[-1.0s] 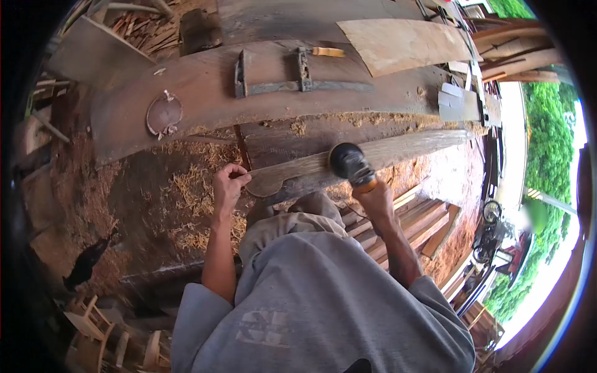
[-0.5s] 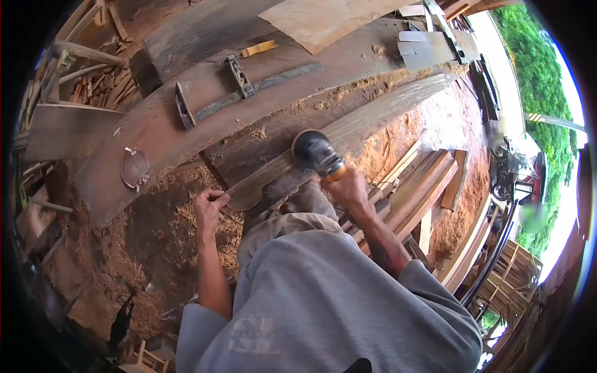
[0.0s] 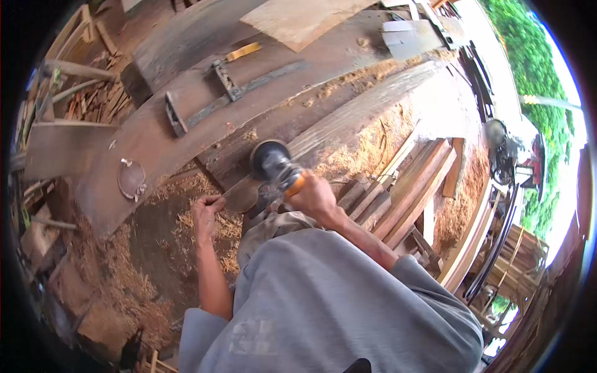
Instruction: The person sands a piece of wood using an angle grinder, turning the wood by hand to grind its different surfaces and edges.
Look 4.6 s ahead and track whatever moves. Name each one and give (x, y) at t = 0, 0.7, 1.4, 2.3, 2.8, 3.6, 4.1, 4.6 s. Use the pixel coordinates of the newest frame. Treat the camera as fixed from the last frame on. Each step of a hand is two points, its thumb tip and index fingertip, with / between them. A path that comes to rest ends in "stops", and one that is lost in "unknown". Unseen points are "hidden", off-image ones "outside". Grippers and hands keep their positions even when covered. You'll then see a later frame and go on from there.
orange and black angle grinder: (287, 177) (348, 140) (301, 187) (263, 214) (286, 201) (344, 147) (309, 166) (390, 114)
long wooden plank with a rounded end: (322, 133) (347, 112) (313, 141) (297, 151) (295, 154) (332, 125) (336, 126) (339, 125)
left hand: (224, 200)/(219, 198) (222, 197)/(218, 197) (215, 203)/(218, 196) (214, 210)/(221, 195) (217, 205)/(220, 198) (226, 202)/(220, 199) (232, 200)/(226, 199) (227, 204)/(221, 205)
right hand: (288, 195)/(297, 182) (341, 154)/(352, 150) (301, 201)/(311, 183) (269, 224)/(273, 204) (289, 213)/(296, 196) (343, 165)/(350, 158) (317, 185)/(323, 175) (390, 126)/(393, 120)

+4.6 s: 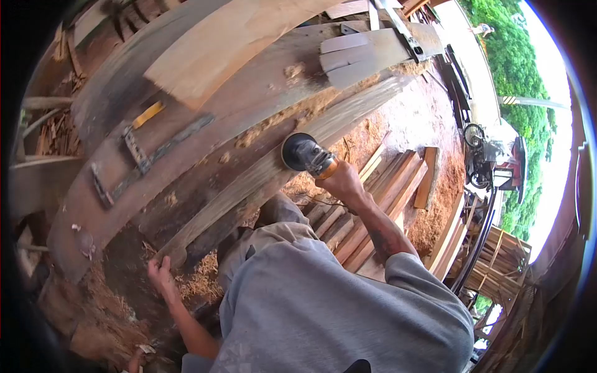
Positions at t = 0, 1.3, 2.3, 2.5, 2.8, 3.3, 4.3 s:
orange and black angle grinder: (320, 163) (415, 92) (279, 208) (303, 225) (332, 248) (284, 249) (386, 120)
long wooden plank with a rounded end: (275, 166) (295, 150) (291, 152) (273, 168) (269, 187) (259, 194) (290, 163)
left hand: (166, 257)/(162, 257) (164, 259)/(156, 262) (186, 269)/(165, 252) (185, 272)/(169, 255) (176, 285)/(168, 273) (178, 272)/(155, 259) (181, 264)/(153, 258)
right hand: (318, 180)/(325, 169) (408, 98)/(406, 97) (280, 228)/(284, 216) (294, 244)/(302, 229) (319, 263)/(327, 257) (282, 269)/(289, 255) (379, 129)/(383, 128)

